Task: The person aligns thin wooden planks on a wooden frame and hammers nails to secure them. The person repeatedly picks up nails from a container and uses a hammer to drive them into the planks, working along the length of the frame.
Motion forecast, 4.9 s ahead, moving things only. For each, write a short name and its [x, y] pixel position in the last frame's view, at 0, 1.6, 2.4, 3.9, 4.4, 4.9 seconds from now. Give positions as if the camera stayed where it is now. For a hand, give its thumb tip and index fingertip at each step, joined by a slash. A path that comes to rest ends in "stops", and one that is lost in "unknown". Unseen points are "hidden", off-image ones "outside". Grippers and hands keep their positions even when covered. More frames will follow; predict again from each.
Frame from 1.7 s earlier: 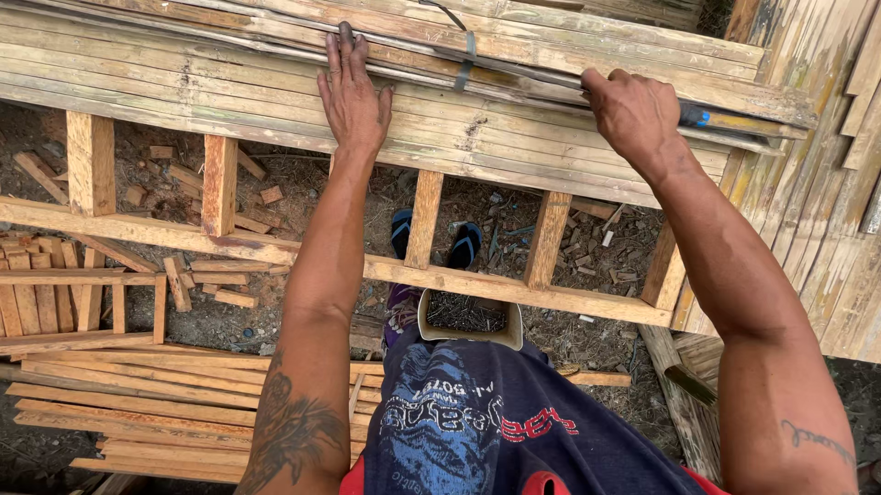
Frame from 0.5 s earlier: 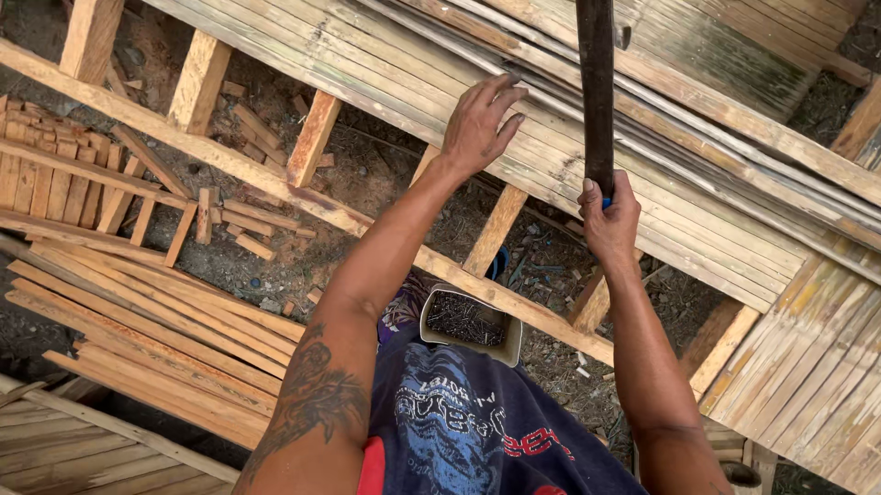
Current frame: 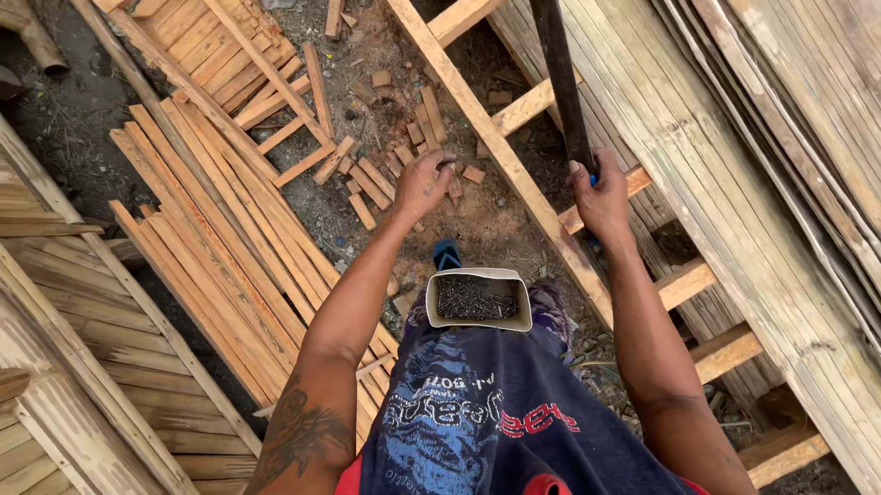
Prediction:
machete with blue handle: [567, 103] outside outside outside stops
left hand: [449, 167]/[452, 156] outside outside outside outside outside
right hand: [571, 162]/[576, 159] outside outside outside outside outside

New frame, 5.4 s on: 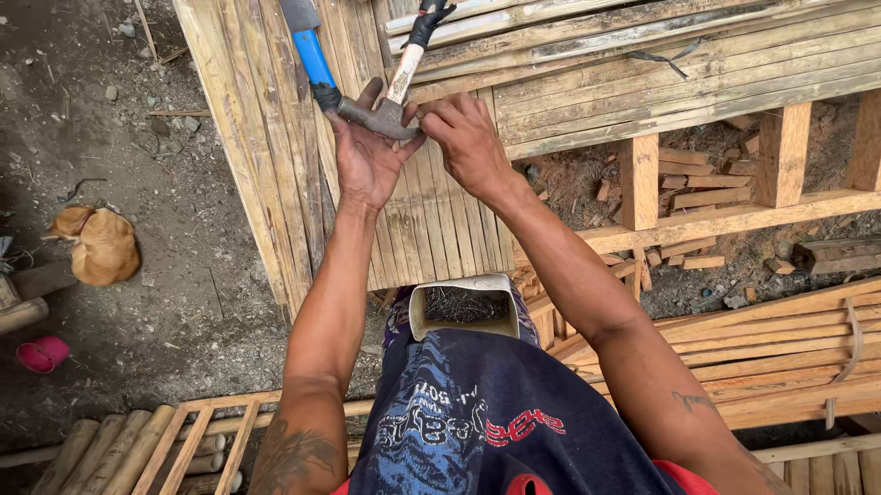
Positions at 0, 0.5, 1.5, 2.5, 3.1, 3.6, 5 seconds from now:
claw hammer with black-wrapped grip: [406, 71] outside outside stops
left hand: [329, 109]/[379, 82] outside [443, 55]/[447, 19] [463, 72]/[477, 42] [506, 122]/[514, 61] [458, 85]/[450, 75] [455, 64]/[457, 29]
right hand: [438, 126]/[423, 121] [421, 130]/[418, 112] [526, 122]/[532, 116] [550, 84]/[566, 73] [589, 57]/[599, 51] [546, 105]/[557, 100] [530, 56]/[547, 36]

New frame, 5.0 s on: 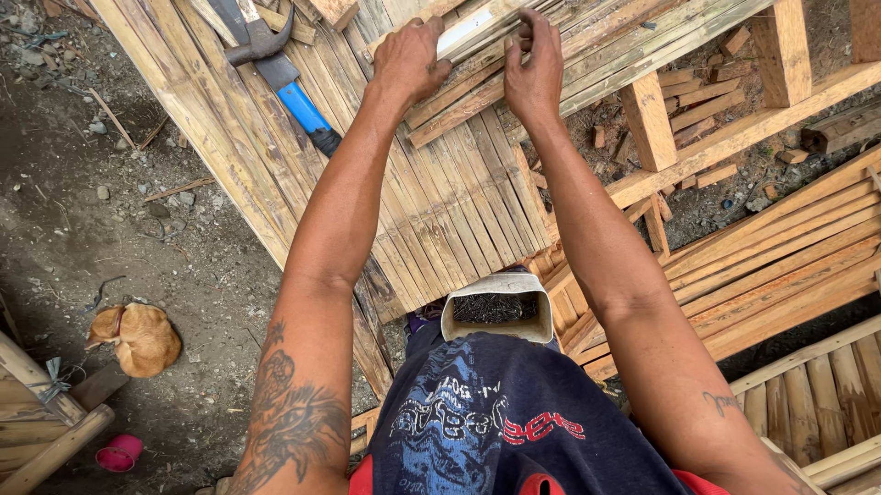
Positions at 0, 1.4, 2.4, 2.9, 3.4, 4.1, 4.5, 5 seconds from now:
thin bamboo slat: [502, 28] [628, 69] [584, 134] [568, 133] stops
thin bamboo slat: hidden hidden hidden hidden [521, 30] [515, 20] [520, 38] [614, 89]
left hand: [440, 68]/[431, 33] [523, 126]/[510, 98] [473, 171]/[480, 147] [450, 79]/[446, 39] [469, 75]/[450, 61] [462, 63]/[448, 54] [468, 56]/[461, 62] [532, 137]/[522, 110]
right hand: [513, 38]/[525, 12] [623, 48]/[609, 33] [547, 131]/[551, 137] [585, 106]/[588, 106] [529, 67]/[527, 72] [538, 49]/[538, 53] [551, 32]/[543, 36] [651, 56]/[652, 49]

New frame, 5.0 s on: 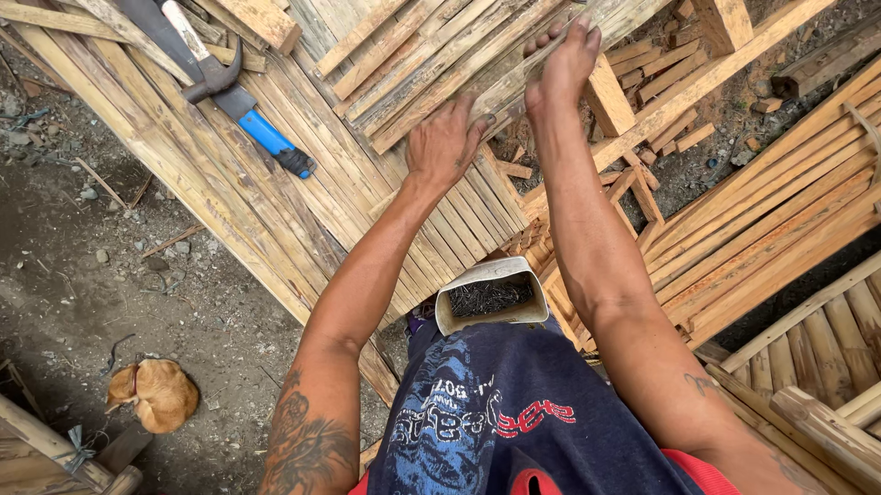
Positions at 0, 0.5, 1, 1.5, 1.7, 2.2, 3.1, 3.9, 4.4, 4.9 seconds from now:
thin bamboo slat: [551, 58] [556, 119] [516, 131] stops
thin bamboo slat: hidden hidden hidden hidden [413, 46] [424, 46] outside [564, 76] [552, 139] [521, 145]
left hand: [484, 119]/[471, 96] [469, 191]/[456, 171] [444, 210]/[451, 193] [369, 51]/[358, 36] [369, 51]/[355, 34] [363, 56]/[360, 31] outside [480, 150]/[463, 143] [473, 208]/[476, 185] [443, 204]/[443, 193]
right hand: [583, 22]/[585, 17] [543, 116]/[548, 115] [528, 123]/[554, 113] [497, 62]/[506, 40] [453, 63]/[458, 31] [453, 68]/[456, 46] [446, 25]/[472, 26] [628, 33]/[657, 15] [584, 114]/[618, 86] [564, 112]/[575, 111]

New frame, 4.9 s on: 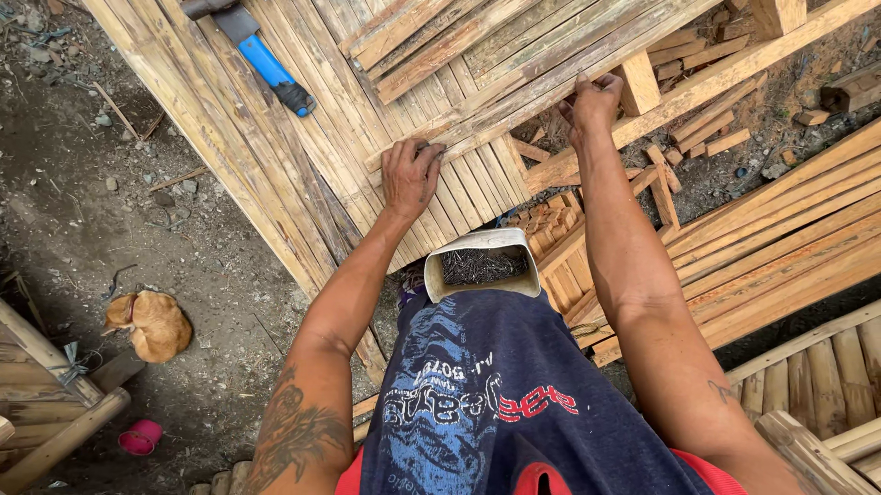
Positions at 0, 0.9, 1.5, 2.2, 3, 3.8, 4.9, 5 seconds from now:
thin bamboo slat: hidden hidden outside outside [575, 100] [551, 109] [540, 127] [540, 127]
thin bamboo slat: hidden hidden outside outside outside outside [575, 55] [584, 74]
left hand: [440, 159]/[441, 147] [405, 10]/outside [431, 22]/outside [431, 12]/outside [507, 148]/[496, 129] [466, 127]/[469, 114] [508, 110]/[489, 99] [507, 139]/[489, 127]
right hand: [582, 79]/[595, 80] [539, 32]/[541, 36] [534, 56]/[534, 61] [528, 65]/[526, 69] [627, 65]/[681, 49] [600, 93]/[651, 82] outside [659, 23]/[710, 12]

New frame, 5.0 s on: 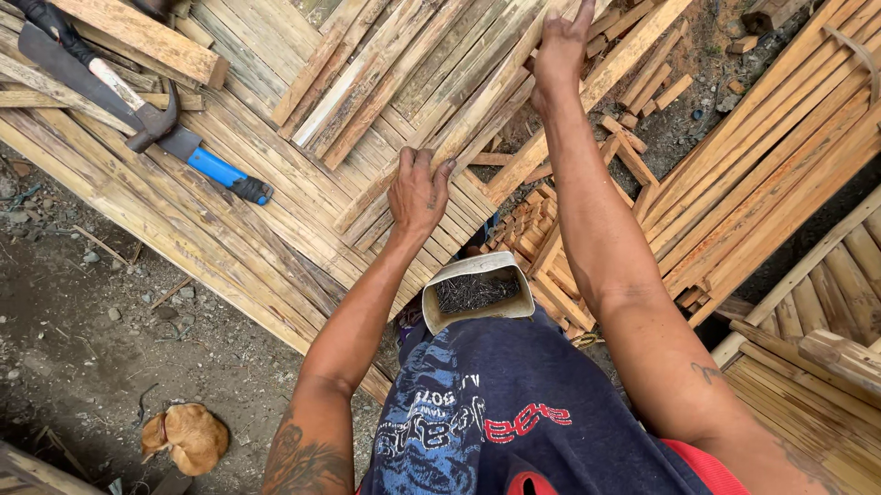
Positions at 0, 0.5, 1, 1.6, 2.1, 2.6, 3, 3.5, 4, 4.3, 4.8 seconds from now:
thin bamboo slat: [502, 83] [521, 100] [511, 129] [480, 158] stops
thin bamboo slat: hidden [326, 63] [326, 63] [335, 51] [521, 125] [529, 139] [519, 143] [462, 173] stops
thin brownish bamboo slat: [391, 85] [391, 85] [391, 85] [391, 85] [391, 85] [391, 85] [391, 85] [391, 85] [370, 70] [386, 60] [403, 22]
left hand: [450, 164]/[431, 158] [452, 195]/[438, 188] [450, 212]/[444, 201] [333, 80]/[319, 51] [455, 210]/[442, 192] [461, 225]/[454, 203] [450, 229]/[451, 199] [346, 122]/[327, 97] [334, 104]/[320, 88] [343, 112]/[329, 97] [371, 107]/[353, 87]
right hand: [551, 20]/outside [539, 85]/[591, 53] [534, 112]/[570, 79] [496, 74]/[504, 56] [563, 58]/[613, 27] [552, 105]/[590, 79] [541, 89]/[583, 56] [435, 50]/[442, 33] [423, 43]/[442, 38] [418, 40]/[428, 46] [424, 15]/[444, 5]

